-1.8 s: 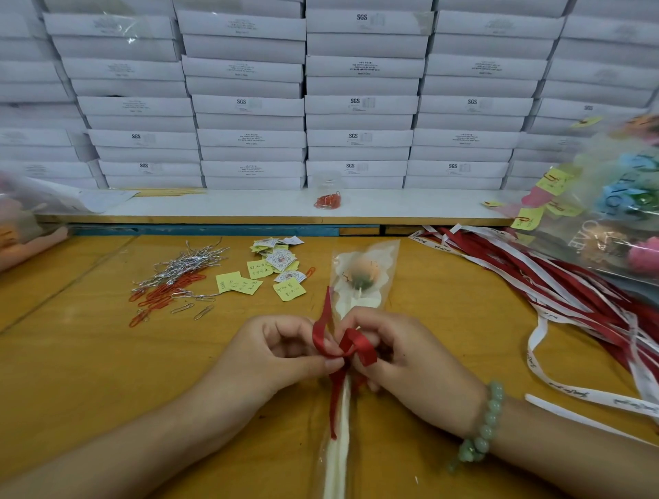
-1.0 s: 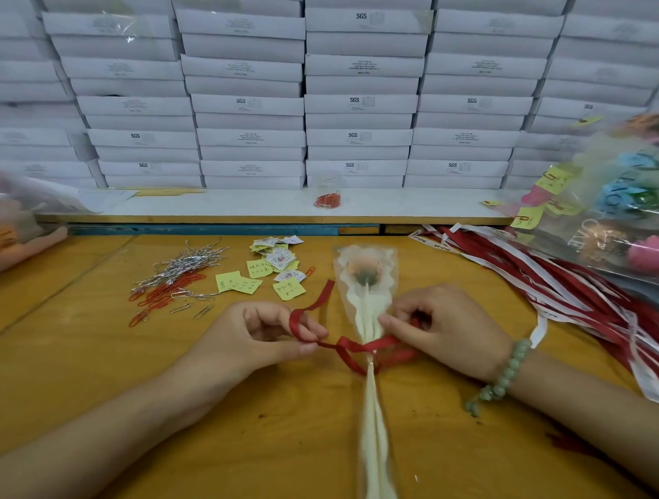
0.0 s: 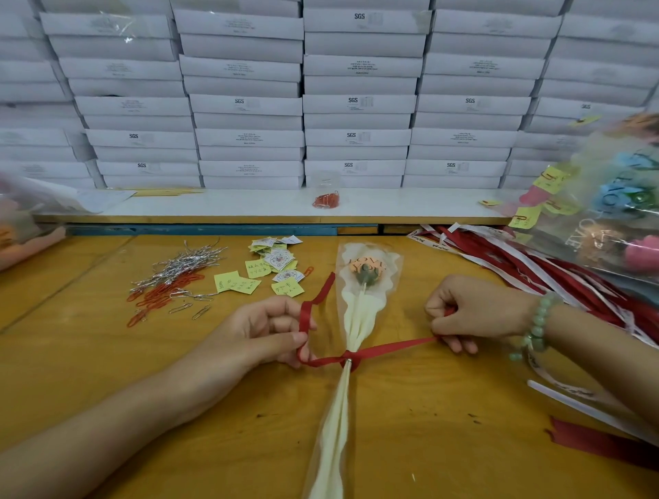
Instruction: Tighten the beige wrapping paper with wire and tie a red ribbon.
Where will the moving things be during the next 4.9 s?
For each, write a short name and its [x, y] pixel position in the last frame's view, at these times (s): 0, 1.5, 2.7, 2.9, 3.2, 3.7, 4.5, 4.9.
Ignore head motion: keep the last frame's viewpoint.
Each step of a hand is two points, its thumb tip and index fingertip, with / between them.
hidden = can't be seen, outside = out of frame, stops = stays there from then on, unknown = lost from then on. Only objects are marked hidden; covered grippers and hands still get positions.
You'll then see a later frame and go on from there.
red ribbon: [350, 358] [349, 362] [347, 378] [340, 373] [346, 371] [346, 377] [350, 360] [348, 367]
left hand: [308, 336]/[318, 329] [337, 345]/[363, 333] [342, 370]/[365, 384] [365, 379]/[376, 373] [355, 357]/[368, 388] [358, 351]/[369, 391] [337, 356]/[341, 341] [344, 366]/[342, 348]
right hand: [429, 325]/[451, 331] [374, 372]/[376, 370] [383, 335]/[362, 335] [382, 336]/[354, 337] [375, 337]/[355, 329] [358, 372]/[359, 368] [369, 348]/[372, 353] [353, 387]/[356, 383]

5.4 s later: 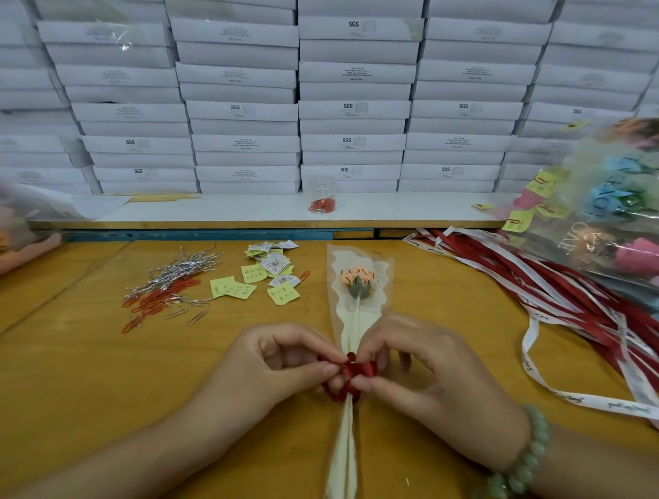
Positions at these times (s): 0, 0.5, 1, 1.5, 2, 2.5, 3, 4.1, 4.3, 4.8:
orange rose in beige wrapping: [351, 360] [346, 360] [351, 361] [357, 367] [362, 369] [362, 367] [361, 363] [371, 364] [369, 366] [362, 370]
red ribbon: [350, 372] [340, 378] [345, 379] [354, 386] [360, 387] [359, 381] [359, 384] [368, 390] [365, 390] [383, 491]
left hand: [336, 374]/[345, 362] [339, 375]/[338, 361] [342, 381]/[344, 367] [350, 390]/[360, 379] [353, 393]/[364, 384] [340, 388]/[360, 387] [342, 388]/[358, 385] [329, 415]/[319, 405] [330, 418]/[333, 388] [336, 385]/[340, 404]
right hand: [350, 383]/[357, 373] [358, 367]/[343, 363] [348, 390]/[355, 375] [360, 379]/[346, 360] [355, 384]/[352, 380] [357, 382]/[358, 365] [361, 358]/[361, 343] [404, 377]/[402, 358] [398, 336]/[401, 335] [395, 331]/[363, 310]

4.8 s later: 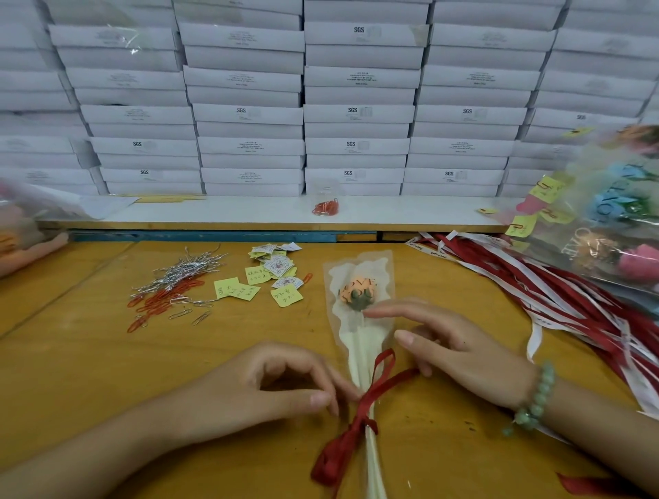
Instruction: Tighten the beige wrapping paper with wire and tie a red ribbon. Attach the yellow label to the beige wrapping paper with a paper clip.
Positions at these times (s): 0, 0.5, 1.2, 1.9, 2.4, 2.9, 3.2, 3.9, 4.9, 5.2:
orange rose in beige wrapping: [364, 372] [383, 376] [355, 412] [347, 412] stops
yellow paper label: [227, 287] [227, 287] [227, 287] [230, 289] [226, 289] [221, 274] [269, 314] [345, 273] [340, 289] [338, 293]
left hand: [339, 386]/[343, 405] [325, 335]/[318, 377] [221, 298]/[234, 272] [225, 301]/[244, 278] [217, 298]/[234, 277] [229, 279]/[241, 255] [278, 330]/[276, 305] [175, 266]/[187, 258] [155, 306]/[156, 310] [147, 282]/[158, 280]
right hand: [397, 334]/[366, 313] [392, 331]/[364, 330] [387, 371]/[354, 393] [409, 291]/[397, 311] [383, 267]/[376, 279] [363, 260]/[353, 272] [300, 332]/[275, 320] [347, 275]/[351, 255] [345, 280]/[339, 295] [345, 279]/[338, 297]

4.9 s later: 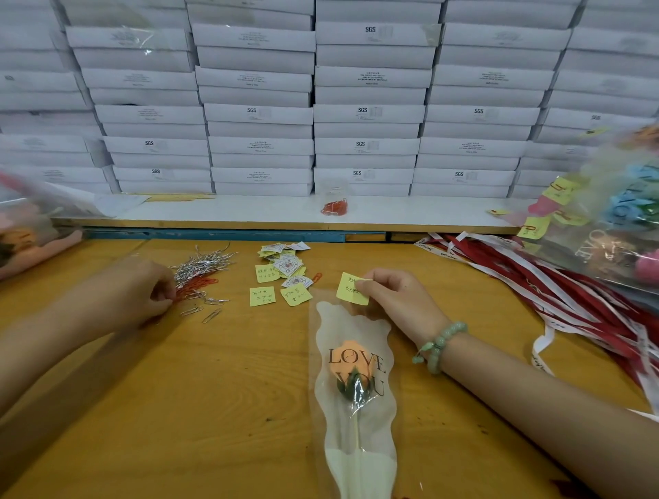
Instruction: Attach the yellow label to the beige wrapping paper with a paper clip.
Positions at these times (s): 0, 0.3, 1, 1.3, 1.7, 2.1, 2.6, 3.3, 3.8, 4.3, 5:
orange rose in beige wrapping: [356, 414] [356, 414] [341, 418] [335, 420] [326, 423] [327, 423] [315, 422] stops
yellow paper label: [353, 289] [352, 292] [330, 310] [324, 317] [315, 321] [317, 330] [303, 309] [299, 315] [297, 316] [299, 317] [302, 322]
red paper clip: hidden [165, 274] [305, 311] [311, 316] [305, 315] [308, 322] [339, 288] [333, 291] [329, 283] [321, 299] [330, 287]
left hand: [166, 303]/[168, 308] [159, 279]/[170, 278] [307, 315]/[314, 314] [311, 318]/[319, 315] [309, 315]/[315, 309] [312, 317]/[320, 311] [299, 306]/[299, 294] [296, 306]/[308, 296] [293, 305]/[305, 294] [295, 308]/[306, 296] [303, 310]/[306, 302]
right hand: [355, 280]/[349, 294] [355, 279]/[348, 297] [329, 298]/[335, 290] [320, 304]/[331, 299] [319, 298]/[317, 295] [312, 310]/[317, 309] [341, 272]/[341, 277] [333, 284]/[332, 277] [336, 285]/[326, 277] [327, 292]/[304, 288] [332, 281]/[335, 276]

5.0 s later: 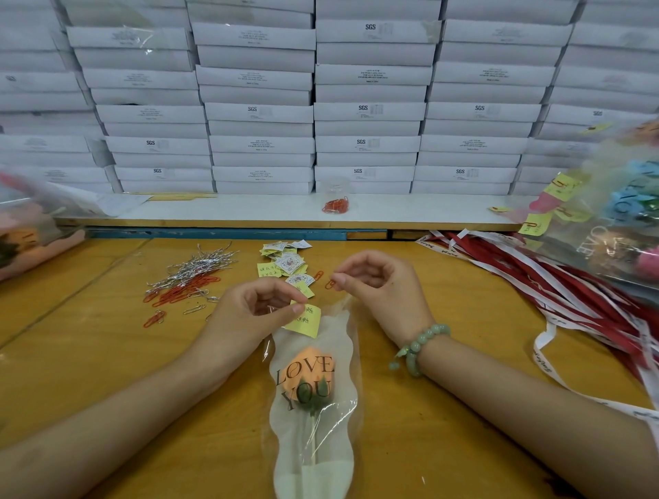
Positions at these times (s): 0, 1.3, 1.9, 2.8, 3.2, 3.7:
orange rose in beige wrapping: [313, 415] [311, 415] [314, 411] [343, 376] [374, 346] hidden
red ribbon: hidden hidden hidden [330, 474] [412, 406] hidden
yellow paper label: [304, 319] [300, 316] [302, 303] [342, 266] [288, 249] hidden
red paper clip: [332, 284] [307, 309] [308, 298] [348, 264] [292, 245] hidden
left hand: [305, 308]/[308, 299] [299, 303]/[299, 296] [294, 301]/[294, 269] [321, 334]/[334, 301] [307, 326]/[308, 272] unknown
right hand: [333, 278]/[337, 273] [309, 288]/[306, 296] [328, 289]/[327, 296] [380, 244]/[378, 248] [344, 339]/[331, 337] unknown

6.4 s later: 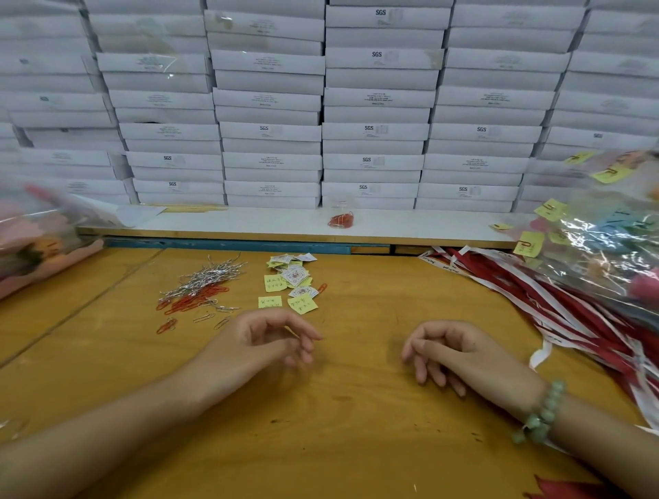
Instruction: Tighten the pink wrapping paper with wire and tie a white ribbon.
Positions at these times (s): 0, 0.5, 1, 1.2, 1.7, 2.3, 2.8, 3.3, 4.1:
rose in pink wrapping: [43, 271] [43, 271] [43, 271] [43, 271] hidden hidden hidden [130, 288] [330, 356]

